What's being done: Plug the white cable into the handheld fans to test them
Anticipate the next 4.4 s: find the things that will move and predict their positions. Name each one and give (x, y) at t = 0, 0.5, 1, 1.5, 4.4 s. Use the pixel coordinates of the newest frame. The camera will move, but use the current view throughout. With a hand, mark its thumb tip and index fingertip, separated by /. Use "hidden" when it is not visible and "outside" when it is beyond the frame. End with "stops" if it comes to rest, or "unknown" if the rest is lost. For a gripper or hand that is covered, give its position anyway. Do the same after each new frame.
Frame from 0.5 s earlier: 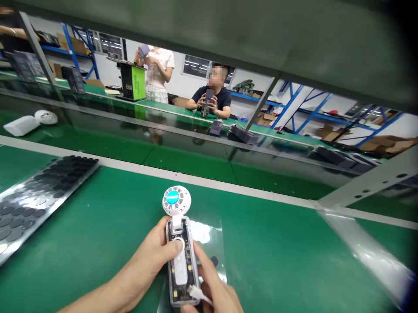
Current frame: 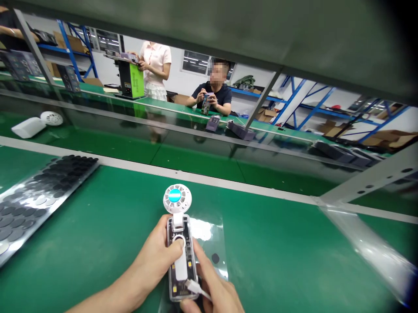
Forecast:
white handheld fan: (180, 245) (183, 246) (173, 165) (175, 145) (219, 161)
white handheld fan: (37, 125) (37, 125) (37, 125) (37, 125) (194, 197)
white USB cable: (199, 290) (203, 288) (223, 263) (237, 244) (252, 231)
left hand: (189, 236)/(183, 225) (190, 232)/(190, 225) (177, 161)/(177, 165) (177, 162)/(175, 151) (199, 197)/(191, 190)

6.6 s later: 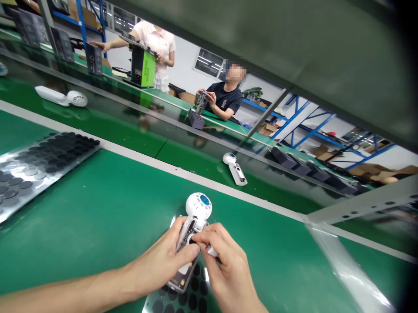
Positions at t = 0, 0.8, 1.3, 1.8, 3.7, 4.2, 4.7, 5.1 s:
white handheld fan: (190, 241) (186, 241) (182, 235) (183, 240) (189, 150) stops
white handheld fan: (61, 96) (61, 96) (61, 96) (61, 96) (61, 96) (128, 112) (198, 183) (221, 228)
white USB cable: (212, 250) (233, 255) (207, 246) (208, 249) hidden hidden hidden (271, 296)
round black sticker: (193, 243) (199, 232) (202, 227) (208, 235) (188, 133) (188, 133) hidden hidden
left hand: (196, 244)/(198, 231) (194, 229)/(192, 229) (190, 217)/(193, 230) (205, 241)/(193, 227) (169, 129)/(166, 124) (120, 127)/(118, 123) (169, 180)/(175, 179) (185, 221)/(200, 208)
right hand: (206, 244)/(191, 242) (214, 244)/(206, 242) (205, 242)/(202, 246) (204, 245)/(207, 252) unknown

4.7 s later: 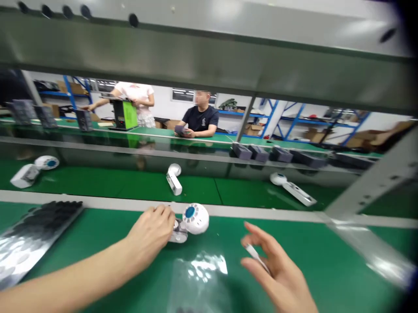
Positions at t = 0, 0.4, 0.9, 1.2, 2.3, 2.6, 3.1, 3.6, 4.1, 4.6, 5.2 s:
white handheld fan: (181, 226) (226, 298) outside outside outside outside outside outside outside outside outside
white USB cable: hidden outside outside outside (219, 309) (206, 310) (203, 310) outside outside outside outside
round black sticker: hidden hidden hidden hidden (203, 308) outside outside outside hidden hidden (185, 312)
left hand: (158, 225)/(166, 221) (181, 278)/(194, 253) (201, 302)/outside outside/(196, 306) outside/(197, 301) outside/(200, 303) outside/(199, 307) outside/(201, 301) (195, 311)/(198, 297) (183, 287)/(189, 310) outside/(192, 294)

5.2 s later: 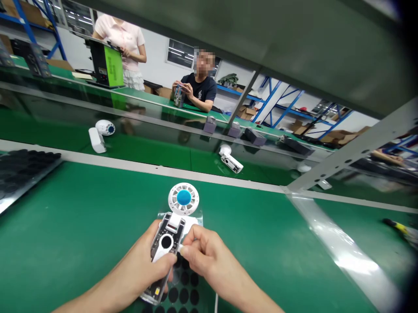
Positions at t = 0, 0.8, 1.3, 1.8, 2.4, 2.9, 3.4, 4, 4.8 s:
white handheld fan: (169, 241) (166, 183) (209, 161) stops
white handheld fan: (101, 136) (101, 136) (122, 136) (161, 189) (161, 242) (166, 240) (165, 243) (152, 242) (146, 241)
white USB cable: (184, 250) (216, 223) (217, 229) (219, 240) (206, 254) (190, 256) (202, 248) (175, 236) (172, 235)
small clear sheet of black stickers: (184, 289) (184, 289) (184, 289) (184, 289) (184, 289) (184, 289) (171, 299) (168, 291) (168, 291)
round black sticker: (167, 242) (169, 187) hidden hidden hidden hidden hidden hidden hidden
round black sticker: hidden hidden hidden hidden hidden hidden (187, 249) (165, 243) (166, 242)
left hand: (178, 252)/(174, 231) (176, 187)/(172, 187) (150, 136)/(142, 125) (165, 179)/(163, 187) (165, 215)/(175, 229) (175, 248)/(171, 225) (173, 259)/(172, 225) (166, 263)/(175, 226) (169, 260)/(176, 225)
right hand: (178, 246)/(189, 252) (215, 221)/(218, 236) unknown

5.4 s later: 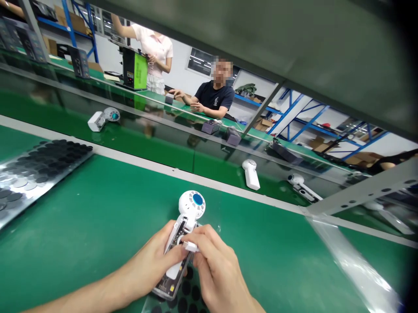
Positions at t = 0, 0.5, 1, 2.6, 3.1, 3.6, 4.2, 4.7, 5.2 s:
white handheld fan: (180, 244) (177, 245) (180, 246) (175, 150) stops
white handheld fan: (103, 119) (103, 119) (103, 119) (144, 128) (183, 178) (193, 261) (184, 236) stops
white USB cable: (192, 247) (206, 247) (197, 248) hidden (237, 231) (241, 275) (199, 250) (210, 252) (198, 253)
left hand: (192, 239)/(190, 237) (184, 231)/(185, 238) (184, 234)/(184, 245) (158, 128)/(152, 121) (181, 187)/(183, 185) (196, 275)/(195, 253) (190, 243)/(182, 235) (184, 252)/(182, 236) (184, 253)/(183, 235)
right hand: (199, 247)/(179, 244) (199, 248)/(199, 251) (195, 242)/(200, 254) unknown

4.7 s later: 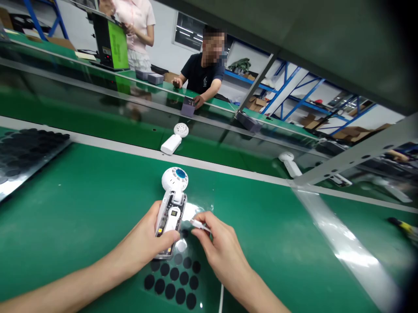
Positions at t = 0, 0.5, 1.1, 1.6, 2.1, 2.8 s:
white handheld fan: (171, 213) (170, 214) (168, 217) (167, 221) (165, 219) (159, 218)
white USB cable: (201, 226) (190, 228) (199, 232) (185, 217) (182, 216) (177, 218)
small clear sheet of black stickers: (176, 265) (177, 268) (173, 272) stops
round black sticker: hidden hidden (191, 234) (174, 219) (174, 220) hidden
left hand: (175, 228)/(174, 215) (176, 229)/(174, 214) (175, 228)/(173, 216) (174, 237)/(178, 219) (172, 236)/(180, 215) (177, 217)/(179, 211)
right hand: (196, 228)/(194, 233) (191, 231)/(187, 235) (197, 234)/(197, 242) (187, 217)/(183, 228) (183, 215)/(177, 224) (184, 215)/(170, 218)

